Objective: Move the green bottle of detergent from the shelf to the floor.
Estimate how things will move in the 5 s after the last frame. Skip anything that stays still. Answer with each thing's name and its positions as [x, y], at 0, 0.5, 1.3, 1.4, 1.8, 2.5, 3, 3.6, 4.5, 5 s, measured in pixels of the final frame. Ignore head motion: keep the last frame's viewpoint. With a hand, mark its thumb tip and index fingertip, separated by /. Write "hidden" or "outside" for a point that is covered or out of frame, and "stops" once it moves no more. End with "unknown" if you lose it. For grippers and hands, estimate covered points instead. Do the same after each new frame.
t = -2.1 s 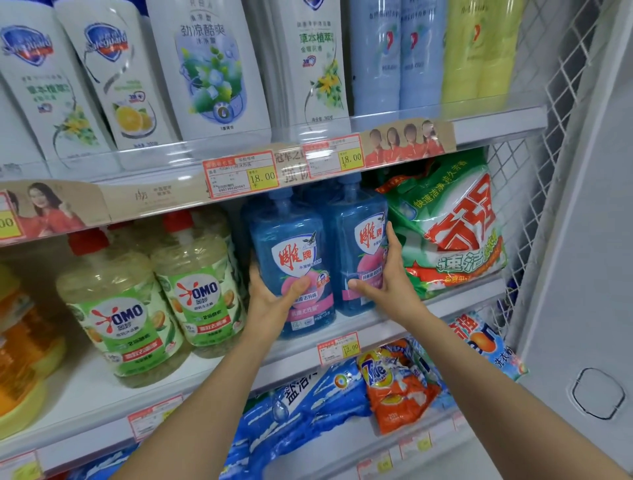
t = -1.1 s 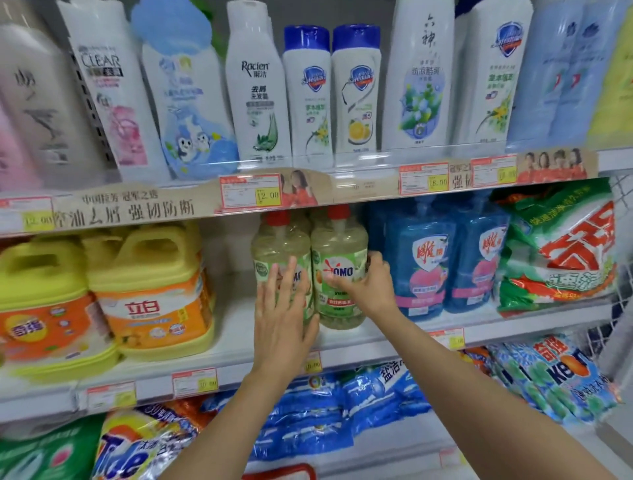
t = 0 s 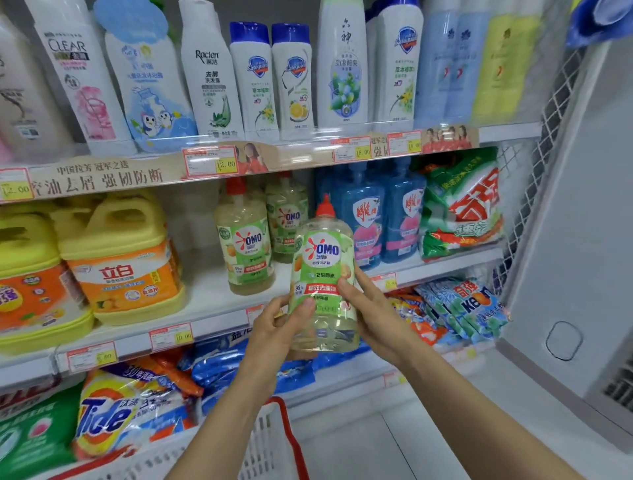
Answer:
green OMO detergent bottle with red pump: [324, 279] [351, 320] [364, 328] [366, 327] [363, 328] [347, 322] [358, 344] [377, 390] outside outside
left hand: [313, 300]/[309, 294] [348, 346]/[333, 324] [352, 356]/[340, 328] [367, 376]/[337, 321] [369, 360]/[335, 310] [357, 369]/[337, 318] [379, 354]/[340, 309] [388, 416]/[364, 358] outside/[392, 467] outside/[382, 440]
right hand: [335, 284]/[334, 264] [370, 288]/[360, 293] [358, 308]/[385, 281] [358, 308]/[391, 279] [363, 307]/[389, 279] [376, 290]/[382, 269] [345, 331]/[375, 281] [378, 336]/[382, 334] [404, 456]/[406, 460] [396, 452]/[401, 454]

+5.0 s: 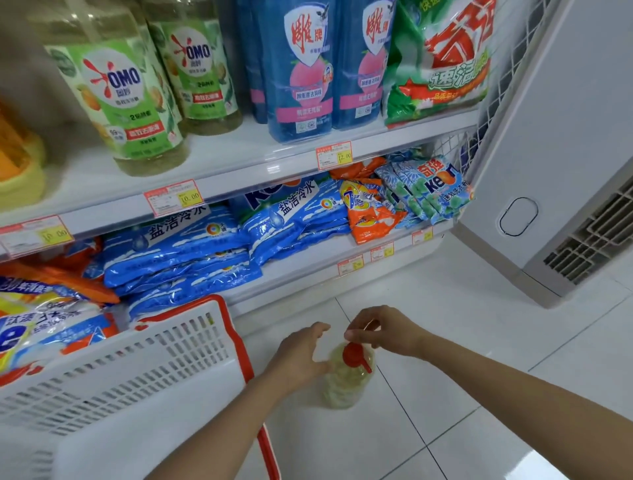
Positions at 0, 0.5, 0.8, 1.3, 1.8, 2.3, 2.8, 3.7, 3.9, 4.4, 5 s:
green OMO detergent bottle with red pump: [119, 87] [119, 87] [125, 83] [100, 75] [148, 151] [208, 189] [244, 208] [234, 199] [235, 202] [238, 181] [249, 229]
left hand: [337, 364]/[330, 324] [166, 203]/[150, 149] [151, 212]/[127, 165] [135, 199]/[98, 153] [117, 172]/[115, 145] [219, 179]/[212, 176] [238, 212]/[228, 192] [233, 203]/[184, 160] [207, 173]/[182, 154] [237, 218]/[184, 156] [257, 255]/[216, 185]
right hand: [344, 333]/[349, 334] [208, 134]/[210, 123] [124, 121]/[152, 97] [115, 117]/[141, 54] [171, 125]/[182, 145] [228, 207]/[239, 166] [252, 187]/[256, 198] [247, 216]/[268, 162] [248, 249]/[239, 155] [256, 207]/[264, 145] [269, 117]/[243, 121]

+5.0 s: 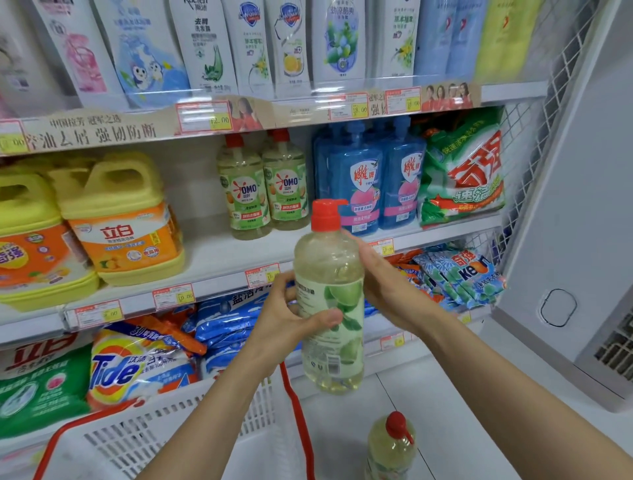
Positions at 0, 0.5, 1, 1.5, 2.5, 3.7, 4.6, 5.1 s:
green OMO detergent bottle with red pump: [392, 447] [392, 447] [392, 447] [392, 447] [361, 451] [366, 447] [368, 436] [368, 436]
green OMO detergent bottle with red pump: [329, 302] [338, 303] [343, 344] [355, 390] [315, 449] [321, 473] hidden hidden
left hand: [339, 318]/[309, 273] [362, 310]/[325, 259] [347, 367]/[340, 310] [373, 400]/[353, 364] [325, 471]/[319, 423] outside/[317, 428] [231, 302]/[229, 258] [229, 299]/[229, 257]
right hand: [352, 242]/[329, 236] [333, 273]/[348, 252] [343, 307]/[339, 296] [347, 367]/[350, 357] [360, 425]/[357, 413] [363, 431]/[357, 417] [232, 209]/[263, 198] [229, 215]/[258, 205]

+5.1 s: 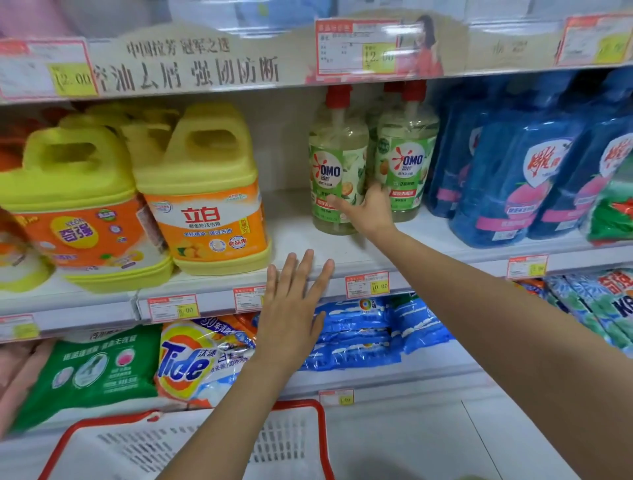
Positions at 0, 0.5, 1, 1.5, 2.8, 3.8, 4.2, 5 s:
green OMO detergent bottle with red pump: [337, 166] [349, 192] [399, 281] [523, 341] [461, 344] [429, 379] [443, 396] [399, 469]
left hand: [321, 310]/[327, 257] [315, 286]/[297, 247] [408, 324]/[377, 295] [600, 416]/[515, 333] [503, 386]/[467, 360] [471, 383]/[423, 330] [468, 366]/[444, 327] [422, 464]/[405, 437]
right hand: [325, 198]/[359, 186] [356, 190]/[355, 201] [444, 263]/[409, 286] [551, 314]/[502, 302] [524, 460]/[508, 333] [463, 404]/[462, 337] [449, 424]/[455, 355] outside

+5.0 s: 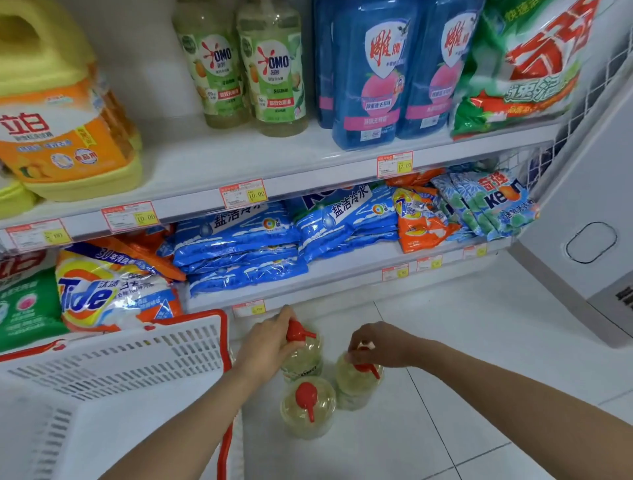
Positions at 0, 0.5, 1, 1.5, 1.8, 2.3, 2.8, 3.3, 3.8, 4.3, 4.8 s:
green OMO detergent bottle with red pump: [274, 64] [274, 64] [274, 64] [269, 64] [262, 73] [252, 118] [288, 164] [273, 151] [338, 198] [348, 217] [323, 214]
left hand: [306, 341]/[294, 324] [296, 349]/[301, 329] [238, 202]/[232, 167] [236, 201]/[231, 164] [235, 203]/[232, 166] [258, 155]/[233, 133] [262, 140]/[273, 183] [289, 186]/[256, 168] [339, 235]/[308, 189] [327, 235]/[302, 193] [314, 252]/[326, 237]
right hand: [345, 357]/[351, 353] [337, 327]/[341, 327] [267, 115]/[300, 91] [256, 106]/[300, 97] [252, 88]/[273, 104] [256, 127]/[266, 158] [311, 153]/[317, 112] [331, 181]/[347, 115] [318, 192]/[373, 147] [355, 171]/[363, 168] [346, 165]/[339, 167]

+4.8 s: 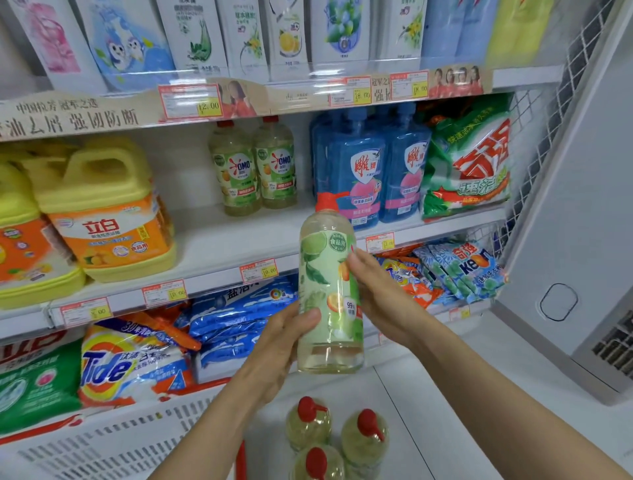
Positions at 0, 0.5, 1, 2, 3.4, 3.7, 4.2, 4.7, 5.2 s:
green OMO detergent bottle with red pump: [329, 289] [330, 309] [340, 332] [345, 396] [350, 389] stops
green OMO detergent bottle with red pump: [275, 164] [275, 164] [275, 164] [275, 164] [275, 161] [271, 169] [265, 183] [268, 232] [302, 270]
left hand: [325, 317]/[330, 305] [325, 286]/[319, 270] [357, 336]/[335, 305] [324, 415]/[322, 397] [249, 267]/[234, 259] [249, 263]/[235, 252] [239, 235]/[227, 217] [258, 267]/[259, 256] [305, 272]/[298, 261]
right hand: [344, 254]/[337, 251] [322, 304]/[349, 250] [346, 272]/[347, 278] [343, 383]/[345, 375] [267, 180]/[300, 174] [254, 190]/[285, 180] [256, 186]/[265, 193] [290, 240]/[291, 250] [319, 258]/[320, 258]

